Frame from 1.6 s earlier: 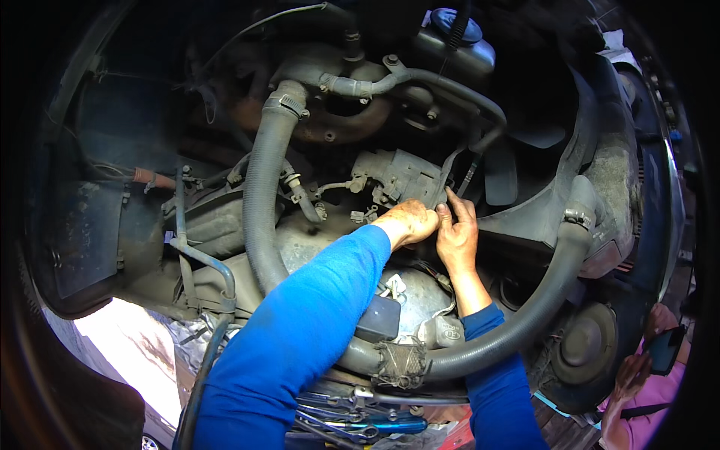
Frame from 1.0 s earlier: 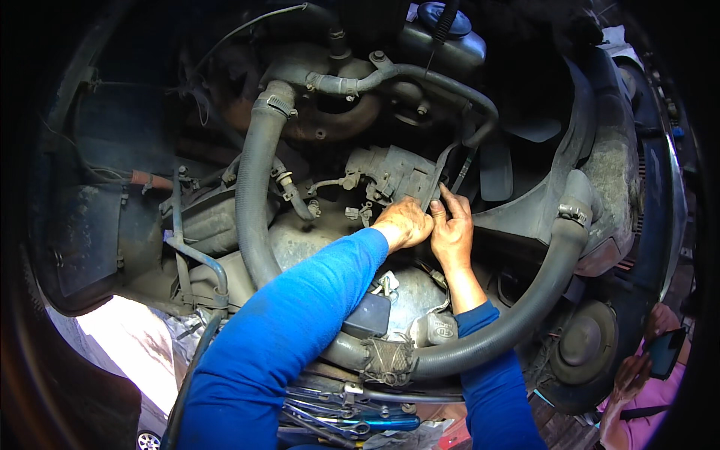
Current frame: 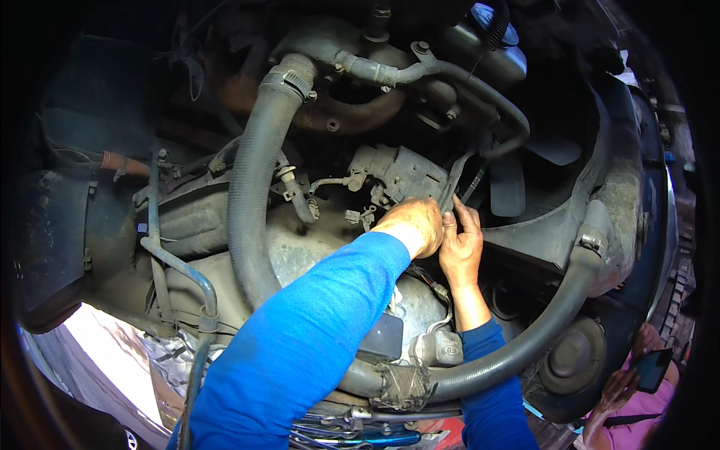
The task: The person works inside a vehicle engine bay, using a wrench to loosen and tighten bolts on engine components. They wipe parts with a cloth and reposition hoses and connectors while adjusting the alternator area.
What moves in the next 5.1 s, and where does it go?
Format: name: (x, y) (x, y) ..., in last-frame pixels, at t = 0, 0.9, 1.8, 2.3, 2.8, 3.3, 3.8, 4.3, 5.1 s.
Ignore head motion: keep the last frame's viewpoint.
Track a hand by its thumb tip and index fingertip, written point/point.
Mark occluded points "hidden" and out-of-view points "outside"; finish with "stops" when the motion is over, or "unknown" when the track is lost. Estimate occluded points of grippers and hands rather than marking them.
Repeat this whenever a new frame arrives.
left hand: (440, 231)/(416, 226) (449, 232)/(442, 230) (446, 223)/(437, 221) (446, 225)/(438, 223) (448, 237)/(436, 236) (448, 226)/(440, 226) (454, 225)/(429, 226) (396, 196)/(397, 173) (392, 178)/(387, 137)
right hand: (442, 210)/(453, 195) (435, 219)/(424, 221) (429, 225)/(428, 226) (431, 228)/(424, 231) (429, 220)/(425, 217) (432, 223)/(429, 225) (419, 252)/(419, 249) (437, 217)/(448, 203) (430, 212)/(465, 189)

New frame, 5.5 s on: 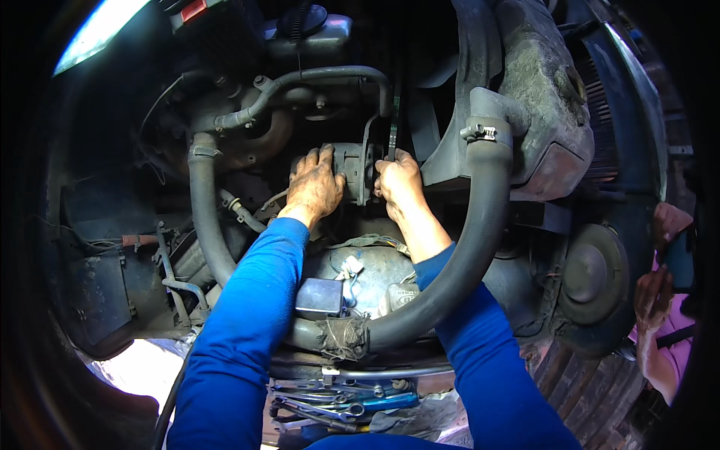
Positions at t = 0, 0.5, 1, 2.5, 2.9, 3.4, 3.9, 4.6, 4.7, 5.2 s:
black drive belt with green markings: (393, 135) (395, 139) (389, 136) (390, 136) (390, 136) (396, 110) (402, 108) hidden hidden hidden
gray metal alternator: (348, 171) (343, 171) (335, 168) (344, 168) (346, 167) (346, 169) (345, 160) (327, 158) stops
left hand: (340, 176)/(325, 145) (327, 174)/(303, 153) (325, 170)/(296, 156) (347, 143)/(334, 145) (347, 142)/(335, 145) (352, 142)/(340, 146) (356, 126)/(350, 125) (421, 78)/(400, 77) (418, 60)/(400, 71) (416, 47)/(409, 59)
right hand: (379, 166)/(389, 153) (379, 180)/(392, 167) (361, 187)/(376, 161) (365, 173)/(372, 161) (363, 171)/(371, 160) (377, 142)/(405, 129) (393, 127)/(390, 127) (395, 127)/(390, 121) (390, 129)/(387, 122) (396, 130)/(384, 124)

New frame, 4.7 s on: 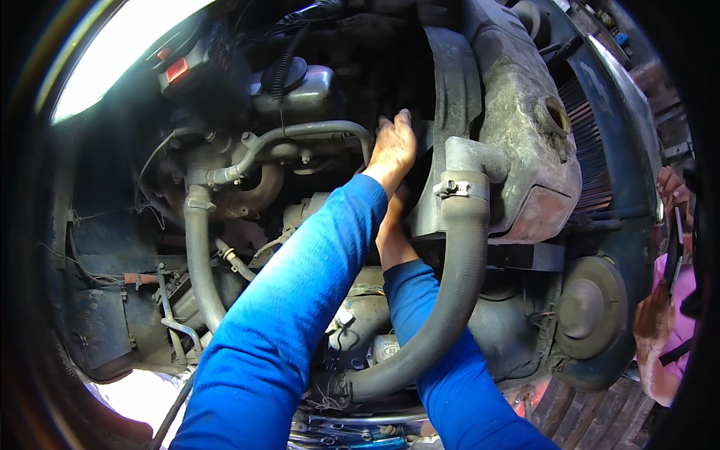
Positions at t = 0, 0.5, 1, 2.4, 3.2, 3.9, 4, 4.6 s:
black drive belt with green markings: hidden hidden hidden (388, 153) (393, 169) (394, 211) (391, 211) hidden
gray metal alternator: (311, 210) (311, 210) (311, 210) (311, 210) (331, 223) stops
left hand: (403, 106)/(388, 117) (400, 92)/(396, 104) (393, 66)/(387, 91) (417, 78)/(405, 77) (298, 222)/(286, 216) (337, 292)/(332, 292) (334, 294)/(329, 295) (296, 250)/(283, 233)
right hand: (381, 177)/(378, 170) (386, 177)/(375, 171) (366, 188)/(385, 158) (377, 187)/(388, 160) (384, 220)/(401, 189) (392, 245)/(398, 228) (390, 242)/(398, 215) (372, 186)/(373, 182)

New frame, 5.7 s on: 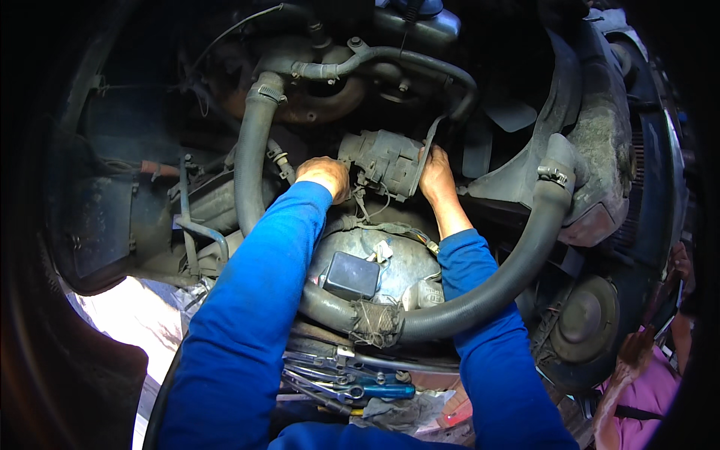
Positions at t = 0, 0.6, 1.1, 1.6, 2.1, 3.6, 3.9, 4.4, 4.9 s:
gray and white checked rag: hidden hidden hidden hidden hidden (401, 391) (400, 388) (280, 448) (222, 377)
left hand: (337, 182)/(330, 180) (342, 194)/(337, 185) (313, 150)/(312, 154) (317, 150)/(316, 151) (302, 153)/(302, 151) (247, 369)/(239, 354) (247, 381)/(240, 366) (276, 432)/(317, 421) (192, 363)/(201, 331)
right hand: (425, 149)/(427, 141) (423, 154)/(430, 146) (436, 197)/(448, 178) (439, 219)/(446, 198) (432, 230)/(442, 208) (404, 409)/(413, 397) (402, 395)/(409, 387) outside outside/(355, 409)

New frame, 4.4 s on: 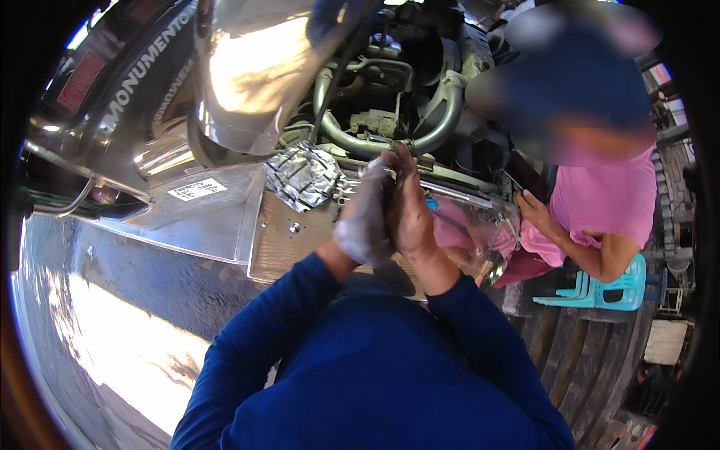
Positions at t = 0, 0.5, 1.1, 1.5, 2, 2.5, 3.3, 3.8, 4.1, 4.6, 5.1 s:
gray and white checked rag: (366, 220) (316, 179) (372, 238) (372, 230) (372, 237) stops
small steel wrench: hidden hidden hidden hidden (406, 196) (344, 142) (323, 94) (318, 120) hidden hidden hidden
left hand: (368, 172)/(389, 167) (309, 148)/(307, 151) (370, 240)/(364, 221) (359, 235)/(355, 207) (390, 205)/(389, 183) (341, 145)/(338, 147) (335, 92)/(340, 99) (326, 138)/(324, 134) (320, 149)/(319, 147) (319, 150)/(315, 146) (325, 127)/(324, 133)
right hand: (415, 167)/(397, 145) (453, 163)/(406, 157) (411, 198)/(414, 196) (414, 195)/(413, 192) (428, 203)/(431, 196) (434, 198)/(441, 186) (444, 186)/(454, 178) (440, 191)/(453, 183) (441, 191)/(453, 187) stops

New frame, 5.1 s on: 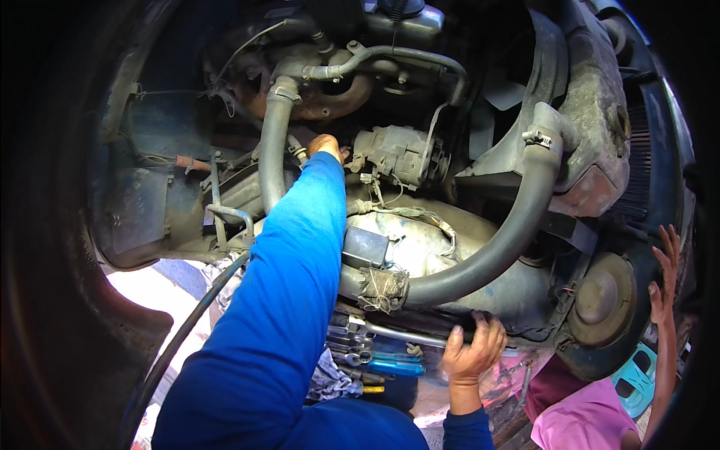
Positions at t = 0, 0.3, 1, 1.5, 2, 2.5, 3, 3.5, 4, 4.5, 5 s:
left hand: (332, 133)/(335, 138) (338, 157)/(330, 155) (336, 159)/(332, 157) (338, 159)/(335, 156) (338, 159)/(335, 157) (340, 163)/(337, 160) (337, 159)/(335, 156) stops

